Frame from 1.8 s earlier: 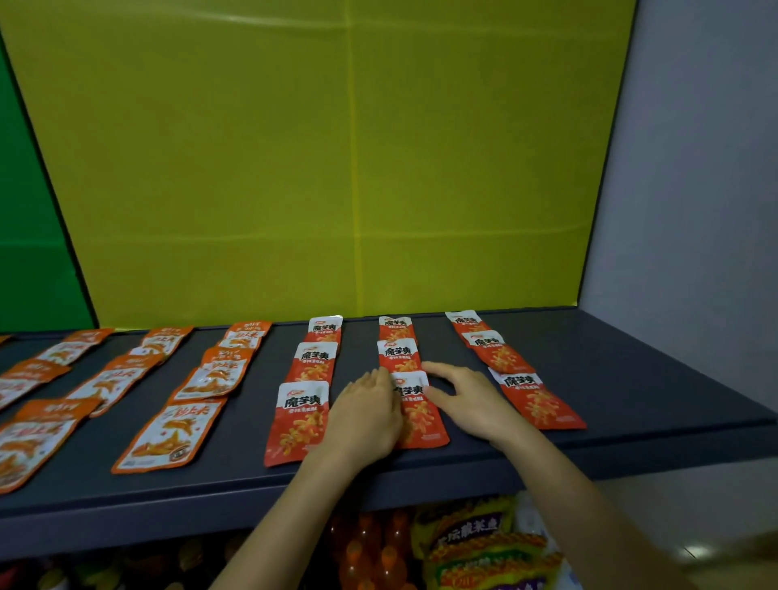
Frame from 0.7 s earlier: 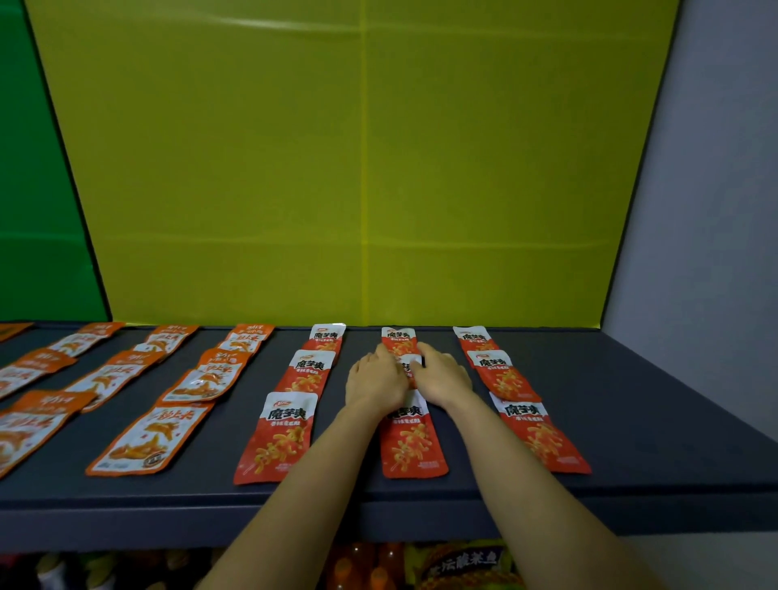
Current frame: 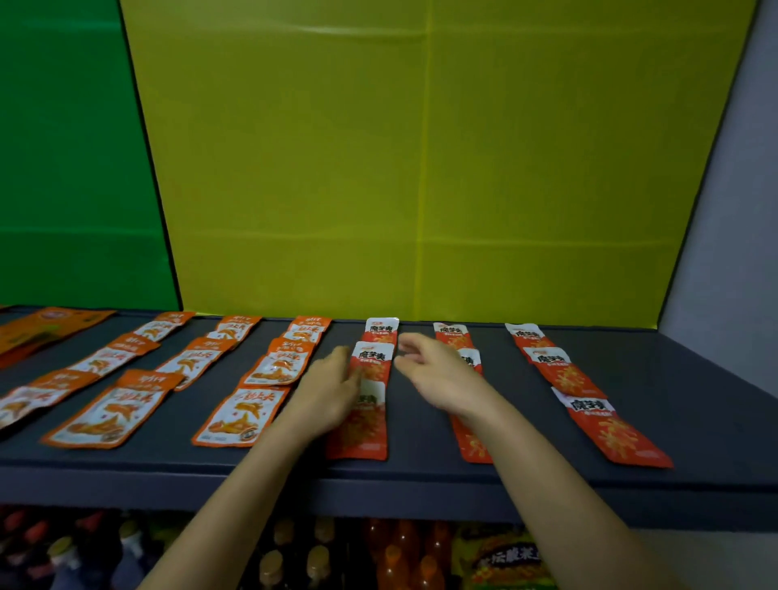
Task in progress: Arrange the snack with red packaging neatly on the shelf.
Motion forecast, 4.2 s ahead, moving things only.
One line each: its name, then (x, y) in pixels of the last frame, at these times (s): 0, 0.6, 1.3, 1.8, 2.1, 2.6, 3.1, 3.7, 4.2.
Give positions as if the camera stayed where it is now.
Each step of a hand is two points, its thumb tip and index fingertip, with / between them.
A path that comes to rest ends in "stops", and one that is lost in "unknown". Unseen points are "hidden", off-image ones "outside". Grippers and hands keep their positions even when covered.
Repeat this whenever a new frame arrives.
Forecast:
red konjac snack packet: (469, 435) (469, 435) (469, 435) (469, 435) (469, 435) (469, 435) (481, 424) stops
left hand: (358, 355)/(352, 342) (352, 382)/(357, 374) (364, 352)/(353, 346) (367, 350)/(356, 344) (359, 346)/(355, 337) (455, 386)/(451, 365) (456, 398)/(464, 376) (298, 365)/(309, 342) (238, 367)/(241, 348)
right hand: (396, 353)/(398, 341) (366, 389)/(369, 374) (375, 353)/(382, 354) (381, 348)/(389, 338) (385, 345)/(391, 333) (482, 372)/(479, 347) (480, 389)/(476, 362) (423, 357)/(418, 331) (277, 357)/(286, 335)

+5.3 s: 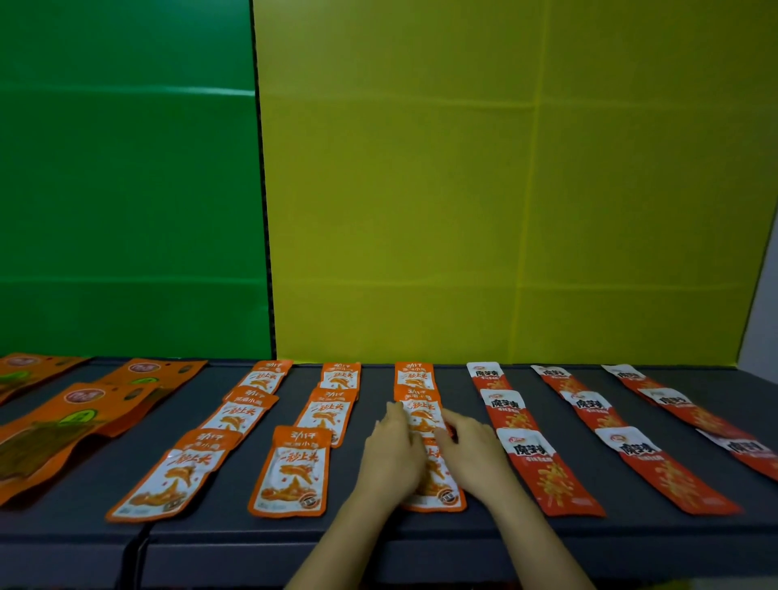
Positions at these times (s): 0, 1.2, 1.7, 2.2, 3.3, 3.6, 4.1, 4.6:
small orange and white snack packet: (175, 476) (175, 476) (175, 476) (175, 476) (175, 476) (175, 476) (175, 476) (197, 480)
left hand: (410, 423)/(401, 400) (378, 374)/(383, 358) (281, 445)/(281, 449) (298, 434)/(301, 415) (374, 450)/(372, 420) (412, 463)/(407, 448) (292, 413)/(297, 399) (204, 429)/(212, 420)
right hand: (433, 419)/(428, 408) (428, 379)/(427, 357) (320, 431)/(328, 421) (317, 442)/(324, 407) (449, 464)/(453, 427) (442, 465)/(444, 426) (373, 435)/(374, 400) (217, 436)/(234, 428)

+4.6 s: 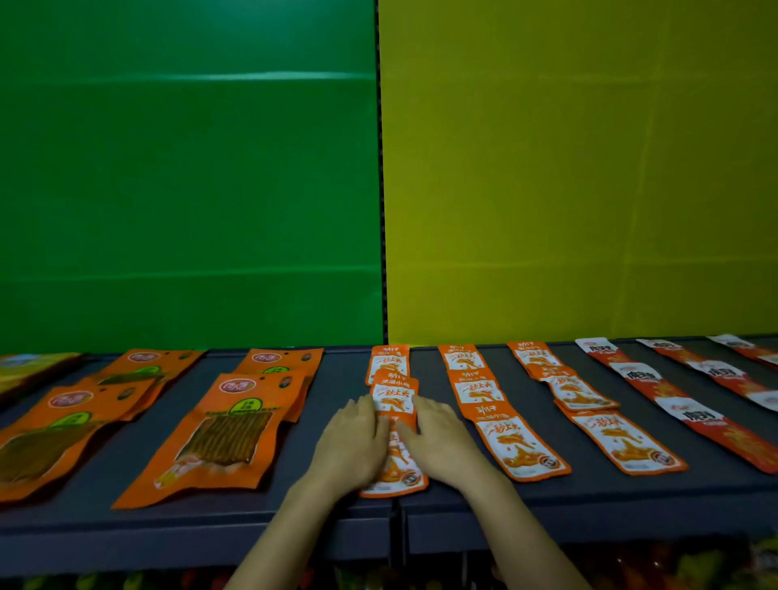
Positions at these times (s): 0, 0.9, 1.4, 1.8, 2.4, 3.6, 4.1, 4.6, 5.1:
large orange spicy strip pack: (221, 437) (221, 437) (221, 437) (221, 437) (221, 437) (244, 440) (244, 437) (253, 435) (276, 431)
left hand: (386, 409)/(378, 402) (378, 422)/(366, 392) (381, 394)/(369, 392) (383, 381)/(372, 380) (360, 361)/(358, 349) (211, 421)/(202, 392) (215, 425)/(211, 391) (214, 418)/(206, 379) (26, 402)/(31, 382)
right hand: (398, 416)/(401, 408) (402, 414)/(404, 389) (397, 394)/(404, 380) (398, 396)/(403, 382) (399, 389)/(404, 365) (264, 410)/(283, 384) (266, 408)/(283, 383) (272, 402)/(297, 379) (107, 396)/(140, 370)

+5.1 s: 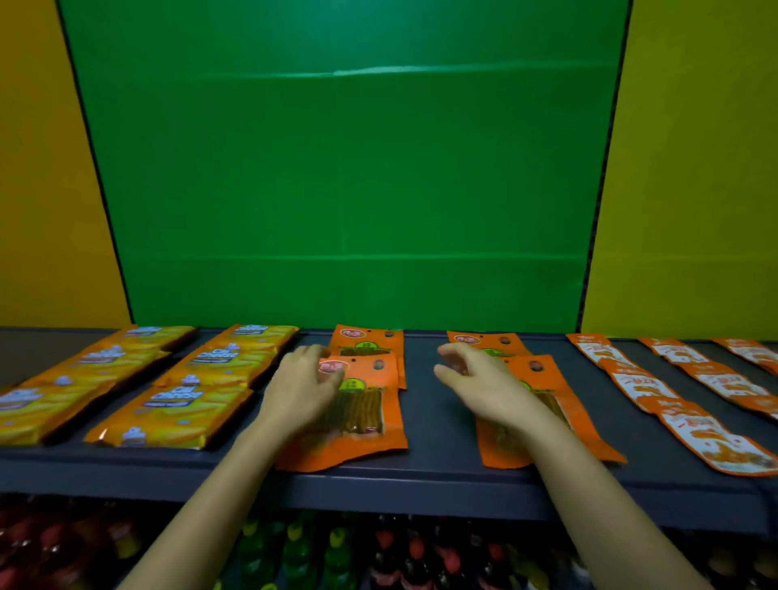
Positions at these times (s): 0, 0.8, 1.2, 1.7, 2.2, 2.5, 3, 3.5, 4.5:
yellow Cal Cheese wafer pack: (173, 415) (173, 415) (173, 415) (173, 415) (183, 414) (174, 415) (166, 414) (146, 416) (146, 416)
yellow Cal Cheese wafer pack: (30, 411) (30, 411) (30, 411) (30, 411) (30, 411) (30, 411) (30, 411) (30, 411) (7, 416)
left hand: (342, 365)/(328, 349) (339, 388)/(324, 372) (339, 388)/(326, 367) (200, 350)/(204, 343) (166, 375)/(176, 356) (159, 377)/(168, 358) (157, 378)/(176, 356) (57, 353)/(80, 335) outside/(10, 355)
right hand: (433, 364)/(435, 343) (376, 389)/(398, 366) (378, 386)/(395, 369) (308, 365)/(315, 340) (226, 368)/(258, 352) (222, 368)/(249, 354) (225, 378)/(249, 350) (157, 362)/(181, 329) (53, 390)/(68, 362)

